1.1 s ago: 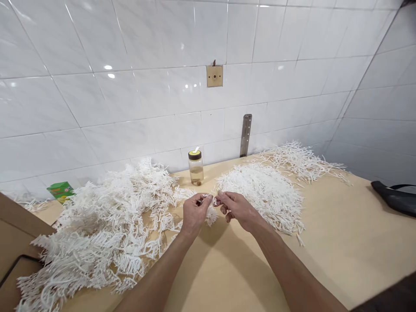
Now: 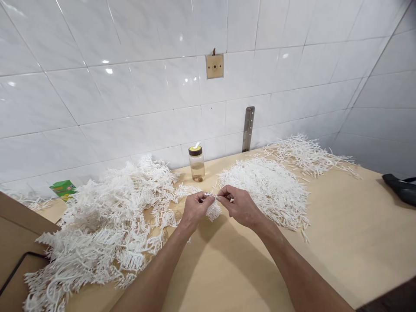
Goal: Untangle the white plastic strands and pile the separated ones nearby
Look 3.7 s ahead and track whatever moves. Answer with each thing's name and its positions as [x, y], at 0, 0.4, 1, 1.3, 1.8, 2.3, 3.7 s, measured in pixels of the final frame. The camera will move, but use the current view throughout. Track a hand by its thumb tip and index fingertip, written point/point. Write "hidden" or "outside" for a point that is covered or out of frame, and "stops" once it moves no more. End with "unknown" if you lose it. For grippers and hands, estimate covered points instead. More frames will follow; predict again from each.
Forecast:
single white plastic strand: [215, 197] [218, 200] [236, 189] hidden hidden hidden hidden
single white plastic strand: hidden hidden hidden [212, 197] [218, 199] [244, 187] hidden
left hand: [216, 196]/[212, 204] [218, 198]/[214, 207] [214, 195]/[212, 203] [213, 197]/[213, 199] [213, 198]/[213, 201] [214, 196]/[212, 204] [213, 193]/[211, 196]
right hand: [219, 196]/[219, 200] [223, 198]/[218, 201] [233, 187]/[232, 190] [214, 197]/[216, 205] [220, 199]/[218, 202] [238, 187]/[238, 187] [252, 182]/[253, 182]

